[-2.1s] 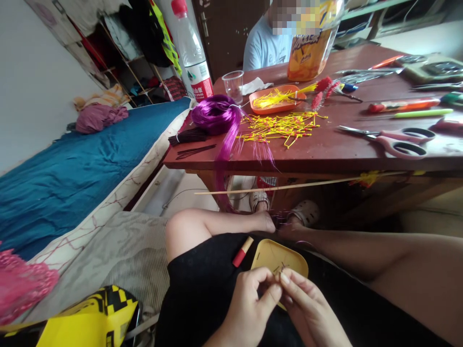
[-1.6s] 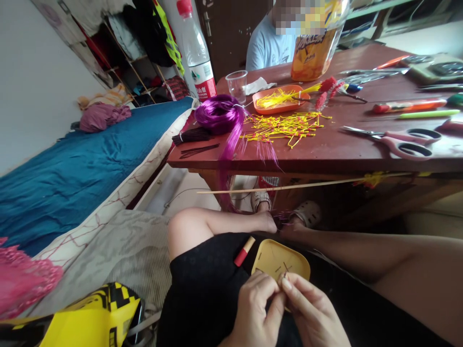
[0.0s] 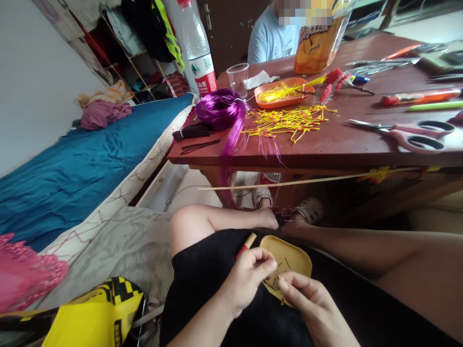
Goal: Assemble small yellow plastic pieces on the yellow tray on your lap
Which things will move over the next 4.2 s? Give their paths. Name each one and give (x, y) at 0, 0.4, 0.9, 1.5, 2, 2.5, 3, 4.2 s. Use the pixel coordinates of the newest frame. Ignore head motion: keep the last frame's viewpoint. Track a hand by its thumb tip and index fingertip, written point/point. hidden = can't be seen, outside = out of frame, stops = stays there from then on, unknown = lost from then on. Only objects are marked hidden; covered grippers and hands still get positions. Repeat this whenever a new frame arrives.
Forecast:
left hand: (280, 264)/(277, 271) (291, 286)/(286, 292) (292, 296)/(287, 316) (288, 289)/(289, 298) (286, 291)/(287, 300) (285, 295)/(290, 300) (288, 294)/(290, 308) (289, 290)/(283, 296)
right hand: (279, 281)/(278, 296) (284, 272)/(284, 288) (285, 283)/(284, 288) (283, 276)/(281, 288) (281, 280)/(281, 290) (282, 277)/(281, 290) (282, 274)/(285, 289) (282, 282)/(279, 287)

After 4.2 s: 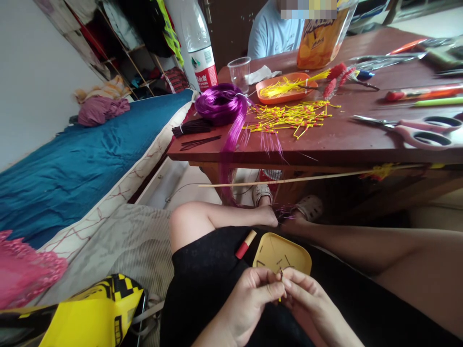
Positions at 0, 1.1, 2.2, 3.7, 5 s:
thin wire stem with yellow stamen: (281, 283) (281, 289) (274, 284) (287, 298) (282, 286)
left hand: (291, 286)/(284, 292) (293, 294)/(287, 306) (271, 266)/(269, 279) (284, 288)/(282, 307) (279, 273)/(275, 295)
right hand: (283, 278)/(279, 283) (283, 282)/(281, 287) (273, 284)/(275, 300) (291, 298)/(295, 314) (284, 289)/(285, 303)

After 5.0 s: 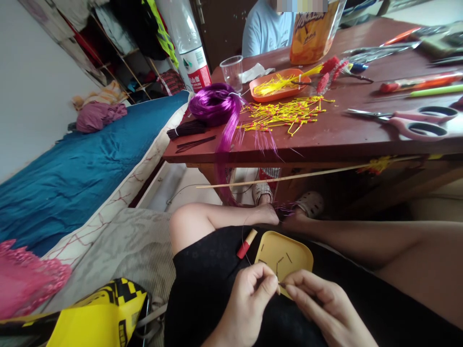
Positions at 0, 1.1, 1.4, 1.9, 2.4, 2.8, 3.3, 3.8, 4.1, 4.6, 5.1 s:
thin wire stem with yellow stamen: (281, 285) (281, 288) (288, 299) (288, 296) (284, 295) (282, 291) stops
left hand: (278, 272)/(275, 295) (281, 283)/(279, 297) (289, 309)/(284, 324) (286, 286)/(283, 307) (282, 285)/(277, 307) (281, 281)/(280, 301) (279, 298)/(283, 289) (278, 281)/(277, 295) (277, 292)/(278, 296) (272, 292)/(280, 293) (275, 292)/(281, 299)
right hand: (283, 289)/(286, 303) (286, 290)/(283, 300) (291, 312)/(307, 330) (288, 295)/(298, 312) (282, 299)/(287, 308) (282, 289)/(282, 302) (283, 281)/(286, 302) (283, 280)/(285, 301) (282, 282)/(285, 300) (288, 289)/(288, 305) (288, 291)/(291, 309)

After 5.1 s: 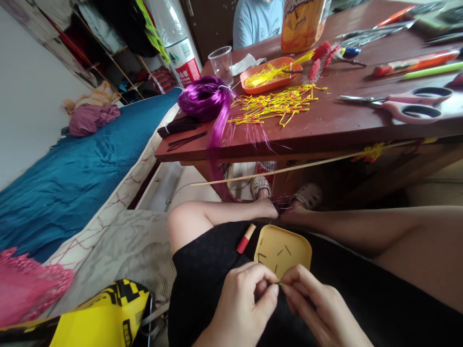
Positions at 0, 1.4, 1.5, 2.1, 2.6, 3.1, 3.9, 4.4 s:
left hand: (272, 285)/(278, 292) (272, 284)/(281, 288) (275, 285)/(283, 287) (277, 283)/(279, 271) (278, 271)/(275, 281) (279, 271)/(277, 284) (284, 272)/(288, 292) (279, 269)/(283, 290)
right hand: (285, 284)/(288, 301) (286, 283)/(287, 297) (285, 283)/(285, 296) (288, 283)/(286, 294) (281, 292)/(279, 288) (285, 289)/(275, 283) (291, 294)/(280, 286) (285, 290)/(278, 290)

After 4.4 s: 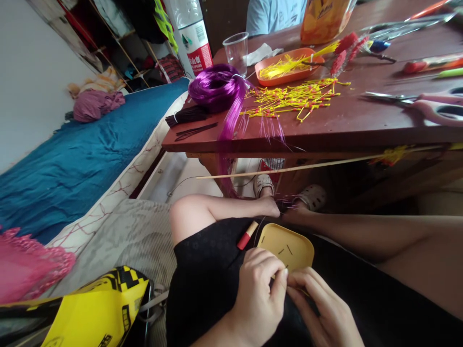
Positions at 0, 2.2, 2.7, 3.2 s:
thin wire stem with yellow stamen: hidden hidden (287, 250) (294, 266)
slim light green tool: (451, 72) (444, 60) (329, 250) (310, 274)
right hand: (288, 289)/(280, 288) outside (311, 254)/(298, 245) (303, 271)/(290, 259)

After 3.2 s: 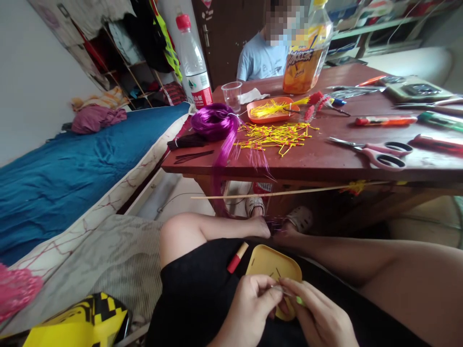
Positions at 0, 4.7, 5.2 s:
thin wire stem with yellow stamen: (283, 290) (313, 305) outside
wooden spool of red thread: (238, 257) outside outside
left hand: (285, 283)/(288, 303) outside/(271, 343) outside
right hand: (292, 296)/(279, 283) (303, 330)/outside unknown

